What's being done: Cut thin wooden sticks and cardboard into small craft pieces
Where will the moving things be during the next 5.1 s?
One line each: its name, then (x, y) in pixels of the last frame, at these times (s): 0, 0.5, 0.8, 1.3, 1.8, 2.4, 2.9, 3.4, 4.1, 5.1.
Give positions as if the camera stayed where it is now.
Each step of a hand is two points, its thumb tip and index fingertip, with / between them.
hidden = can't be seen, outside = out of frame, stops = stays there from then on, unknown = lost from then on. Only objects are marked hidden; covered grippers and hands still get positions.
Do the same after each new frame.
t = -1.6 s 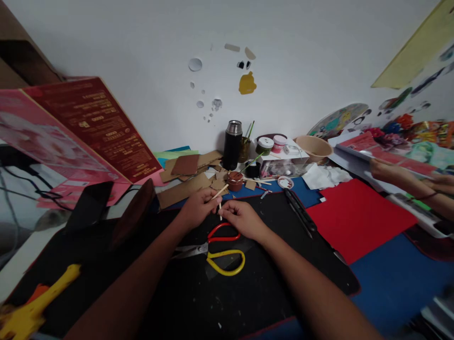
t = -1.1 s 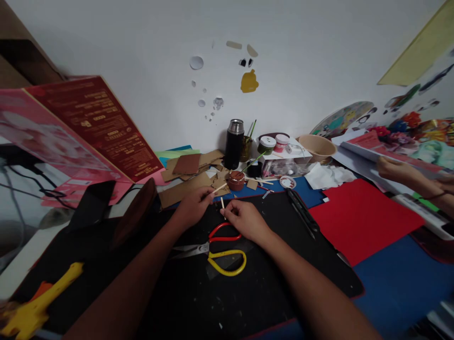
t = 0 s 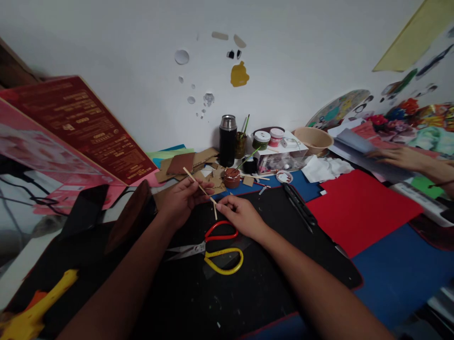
long thin wooden stick: (201, 187) (214, 199) (208, 199) (209, 197) (208, 198) (209, 198) (209, 198) (210, 201) (213, 202) (211, 207)
left hand: (202, 183)/(201, 183) (207, 189)/(209, 174) (214, 202)/(215, 202) (212, 198)/(212, 200) (212, 201)/(212, 205) (212, 199)/(214, 199) (211, 200)/(209, 205) (212, 203)/(210, 208) (213, 206)/(212, 211) (210, 208)/(211, 216)
right hand: (217, 206)/(216, 209) (220, 206)/(222, 210) (221, 205)/(222, 208) (223, 202)/(219, 202) (224, 201)/(221, 204) (224, 200)/(221, 202) (224, 204)/(221, 201) (223, 204)/(222, 205) (219, 204)/(225, 210) (218, 208)/(224, 211)

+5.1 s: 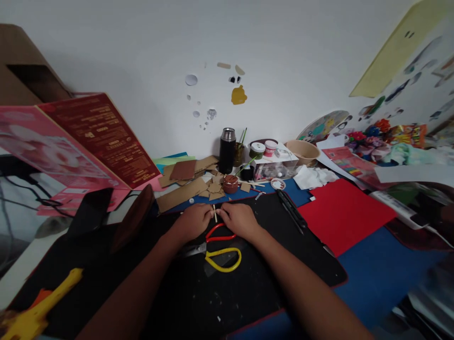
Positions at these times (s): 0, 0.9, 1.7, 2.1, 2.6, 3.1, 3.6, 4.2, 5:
left hand: (210, 212)/(211, 219) (209, 210)/(210, 218) (210, 211)/(209, 218) (210, 211)/(209, 218) (210, 211)/(209, 218) (210, 210)/(209, 219) (211, 210)/(209, 218) (212, 206)/(214, 210) (210, 210)/(211, 211)

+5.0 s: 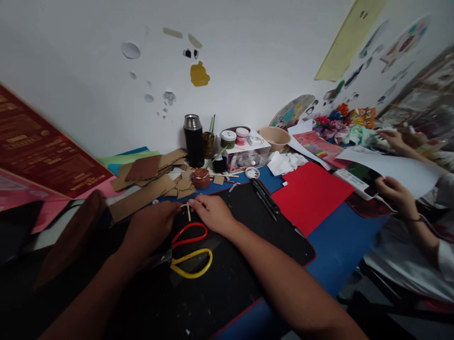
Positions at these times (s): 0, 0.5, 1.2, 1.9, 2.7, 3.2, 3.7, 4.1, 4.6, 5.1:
left hand: (177, 210)/(181, 210) (180, 208)/(183, 209) (180, 210)/(182, 213) (181, 211)/(181, 220) (180, 211)/(181, 217) (184, 212)/(182, 222) (186, 203)/(184, 214) (179, 206)/(177, 211) (181, 200)/(174, 218) (181, 198)/(181, 208)
right hand: (190, 201)/(194, 211) (191, 197)/(195, 211) (186, 204)/(190, 213) (186, 207)/(190, 217) (183, 207)/(192, 215) (183, 207)/(194, 219) (185, 198)/(189, 219) (185, 206)/(191, 219) (186, 198)/(192, 217) (183, 203)/(184, 214)

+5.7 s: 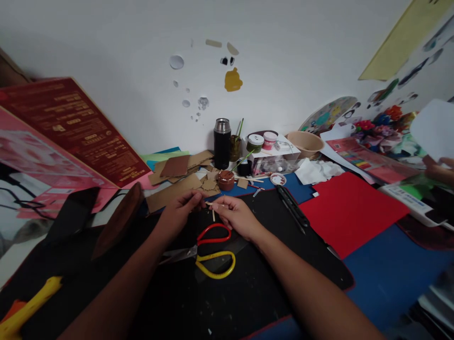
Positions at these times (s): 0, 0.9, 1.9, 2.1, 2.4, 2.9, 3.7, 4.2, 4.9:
scissors with red and yellow handles: (199, 251) (199, 251) (199, 251) (196, 252) (199, 251) (198, 246) (206, 206) (204, 200) (222, 195)
long thin wooden stick: (214, 204) (213, 202) (193, 210) stops
small wooden stick piece: hidden hidden (189, 194) (180, 192) (174, 190) (170, 189) (181, 191) (192, 192) (196, 181)
left hand: (204, 195)/(208, 197) (208, 199)/(209, 198) (190, 185)/(189, 188) (181, 181)/(182, 184) (175, 180)/(176, 182) (170, 177)/(172, 179) (179, 178)/(180, 183) (190, 183)/(188, 187) (199, 179)/(198, 177)
right hand: (211, 205)/(212, 209) (213, 201)/(211, 210) (200, 225)/(200, 226) (198, 258)/(200, 240) (212, 264)/(205, 243) (210, 262)/(206, 241) (205, 212)/(214, 213) (201, 201)/(206, 204) (220, 193)/(217, 205)

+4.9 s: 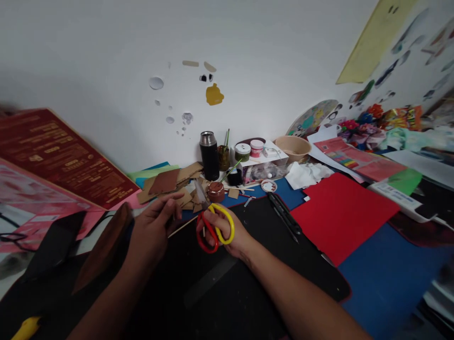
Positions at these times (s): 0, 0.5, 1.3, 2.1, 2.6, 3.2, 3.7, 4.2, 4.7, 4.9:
scissors with red and yellow handles: (208, 211) (208, 210) (205, 214) (206, 220) stops
small wooden stick piece: (179, 199) (189, 192) (180, 191) (191, 197) stops
left hand: (180, 198)/(183, 194) (189, 194)/(186, 198) (178, 189)/(180, 195) (186, 198)/(191, 203) (187, 201)/(191, 206) (186, 201)/(190, 208) (187, 201)/(191, 207) (185, 199)/(189, 205) (188, 201)/(190, 209) (187, 201)/(190, 209)
right hand: (204, 210)/(203, 222) (209, 206)/(201, 214) (213, 213)/(192, 211) (194, 223)/(195, 221) (193, 223)/(194, 224) stops

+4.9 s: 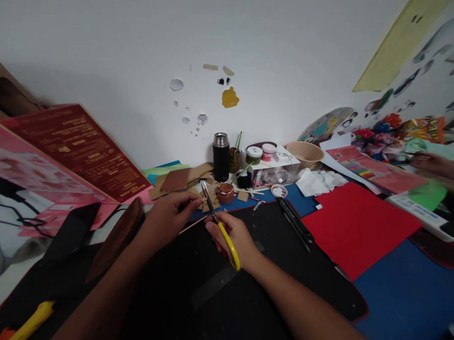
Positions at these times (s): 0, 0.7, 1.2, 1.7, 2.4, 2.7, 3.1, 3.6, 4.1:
scissors with red and yellow handles: (216, 220) (217, 224) (215, 226) (213, 229) (214, 227) (214, 227) (215, 226) (213, 229) (216, 225)
left hand: (201, 200)/(203, 208) (198, 204)/(200, 207) (203, 204)/(206, 209) (203, 202)/(200, 215) (200, 203)/(201, 212) (194, 205)/(199, 205) (191, 207)/(198, 200) (202, 203)/(202, 209) (204, 200)/(204, 205)
right hand: (204, 224)/(205, 225) (211, 231)/(208, 232) (213, 234)/(205, 231) (213, 236)/(205, 231) (213, 235)/(206, 231) (212, 235)/(205, 230) (207, 232)/(208, 232) (208, 233)/(212, 238) (210, 228)/(211, 234)

